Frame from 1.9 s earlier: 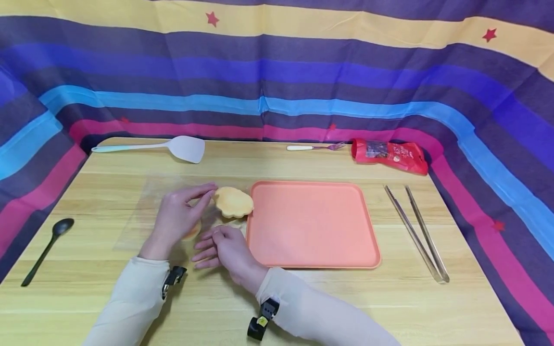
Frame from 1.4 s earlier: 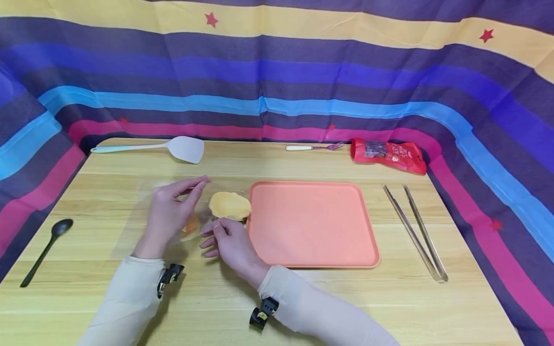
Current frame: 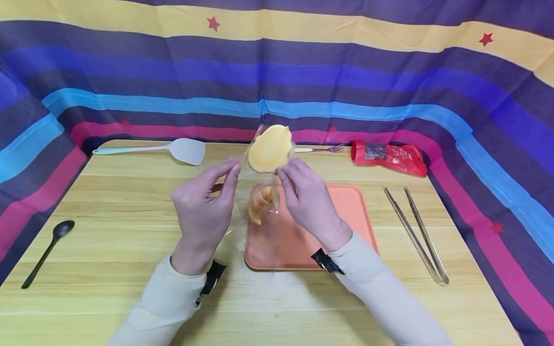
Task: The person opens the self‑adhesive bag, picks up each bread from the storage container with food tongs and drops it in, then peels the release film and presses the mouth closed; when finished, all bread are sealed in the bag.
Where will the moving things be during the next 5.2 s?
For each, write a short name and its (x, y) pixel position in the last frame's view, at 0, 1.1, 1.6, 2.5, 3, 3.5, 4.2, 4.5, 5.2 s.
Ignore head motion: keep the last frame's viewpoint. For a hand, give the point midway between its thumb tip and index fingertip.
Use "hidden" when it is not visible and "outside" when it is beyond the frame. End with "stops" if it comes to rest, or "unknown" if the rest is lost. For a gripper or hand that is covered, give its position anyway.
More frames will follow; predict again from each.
clear self-adhesive plastic bag: (264, 202) (279, 212) (279, 213) (289, 228) (295, 219) (297, 189) (297, 182) (298, 180) (298, 186)
large croissant: (270, 149) (278, 153) (296, 176) (284, 195) (281, 203) (278, 198) (293, 199) (297, 202) (307, 207)
small curved croissant: (259, 205) (260, 232) (263, 239) (281, 250) (282, 244) (280, 221) (271, 212) (268, 213) (280, 214)
left hand: (234, 165) (245, 175) (252, 179) (263, 189) (253, 185) (243, 177) (251, 165) (245, 159) (248, 166)
right hand: (275, 172) (301, 175) (297, 180) (311, 184) (325, 181) (338, 169) (340, 160) (349, 159) (349, 162)

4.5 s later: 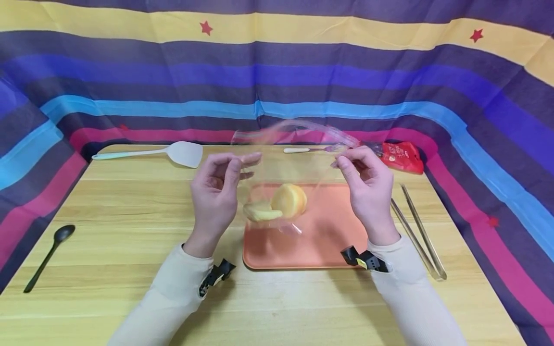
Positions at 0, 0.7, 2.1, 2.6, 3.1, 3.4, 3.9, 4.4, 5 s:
clear self-adhesive plastic bag: (290, 179) (291, 185) (294, 197) (294, 199) (295, 202) (294, 202) (289, 209) stops
large croissant: (290, 201) (301, 205) (302, 217) (306, 215) (304, 219) (298, 216) stops
small curved croissant: (261, 211) (273, 212) (276, 226) (279, 224) (277, 225) (275, 227) stops
left hand: (238, 159) (241, 166) (249, 174) (251, 174) (255, 173) (259, 172) (263, 172) (263, 176) (266, 178)
right hand: (340, 157) (341, 160) (339, 170) (342, 172) (344, 174) (348, 162) (274, 174) (263, 168) (268, 167)

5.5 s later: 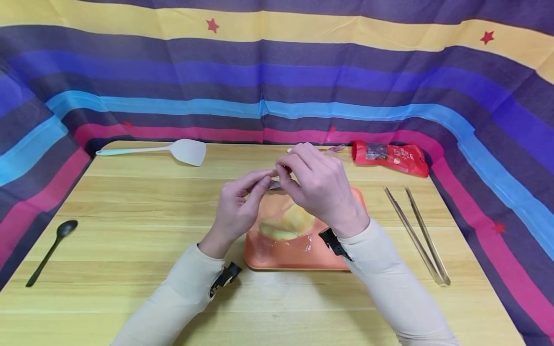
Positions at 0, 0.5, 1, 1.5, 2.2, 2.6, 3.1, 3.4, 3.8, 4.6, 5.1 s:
thin release film strip: hidden (304, 156) (341, 142) (379, 140) (400, 151) (404, 152) (424, 165) (402, 183) hidden hidden hidden
left hand: (272, 179) (263, 172) (256, 172) (250, 170) (249, 171) (251, 172) (257, 173) stops
right hand: (281, 164) (318, 142) (366, 125) (423, 120) (464, 126) (475, 131) (464, 134) (410, 158) (376, 170) (372, 173) (364, 159)

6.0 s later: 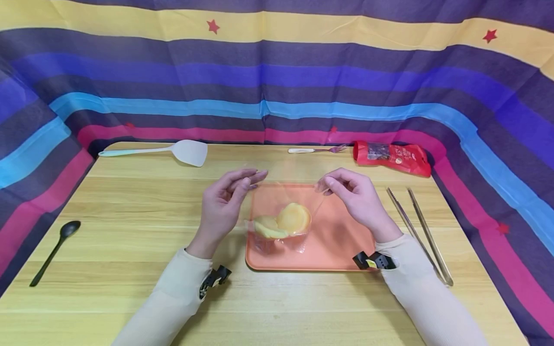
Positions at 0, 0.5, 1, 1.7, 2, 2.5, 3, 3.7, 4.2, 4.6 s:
clear self-adhesive plastic bag: (288, 206) (292, 207) (297, 210) (298, 213) (298, 216) (299, 216) (297, 218) (295, 214) stops
large croissant: (293, 218) (303, 217) (309, 220) (308, 225) (311, 228) (312, 228) (309, 229) (306, 224) (307, 220) (302, 222)
small curved croissant: (269, 229) (274, 226) (281, 226) (279, 232) (280, 234) (280, 235) (278, 235) (277, 230) stops
left hand: (250, 176) (239, 175) (245, 182) (246, 182) (244, 182) (242, 180) (239, 186) (244, 182) (246, 187) (254, 191)
right hand: (323, 183) (339, 179) (348, 185) (352, 184) (353, 183) (356, 188) (358, 193) (348, 183) (350, 190) (320, 190)

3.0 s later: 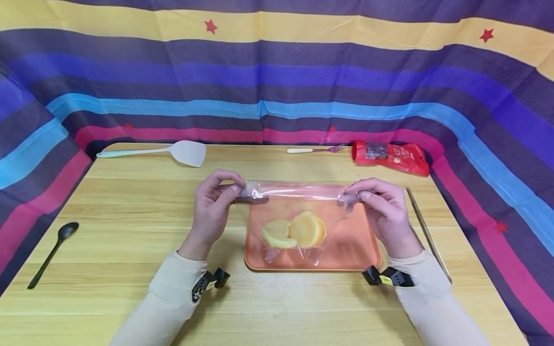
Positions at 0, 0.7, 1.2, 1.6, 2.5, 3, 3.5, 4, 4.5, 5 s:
clear self-adhesive plastic bag: (296, 218) (294, 213) (295, 211) (292, 212) (285, 214) (286, 214) (285, 213) (283, 211) (282, 212) (265, 218)
large croissant: (307, 229) (304, 224) (305, 220) (300, 222) (296, 223) (297, 221) (294, 222) (293, 218) (292, 219) (280, 225)
small curved croissant: (277, 235) (276, 230) (279, 227) (275, 229) (272, 230) (272, 231) (269, 230) (267, 224) (266, 227) (249, 234)
left hand: (237, 186) (242, 182) (244, 188) (252, 191) (248, 194) (243, 194) (238, 191) (236, 184) (234, 183) (202, 183)
right hand: (357, 192) (347, 183) (349, 189) (318, 190) (275, 189) (314, 186) (334, 188) (333, 185) (330, 182) (315, 177)

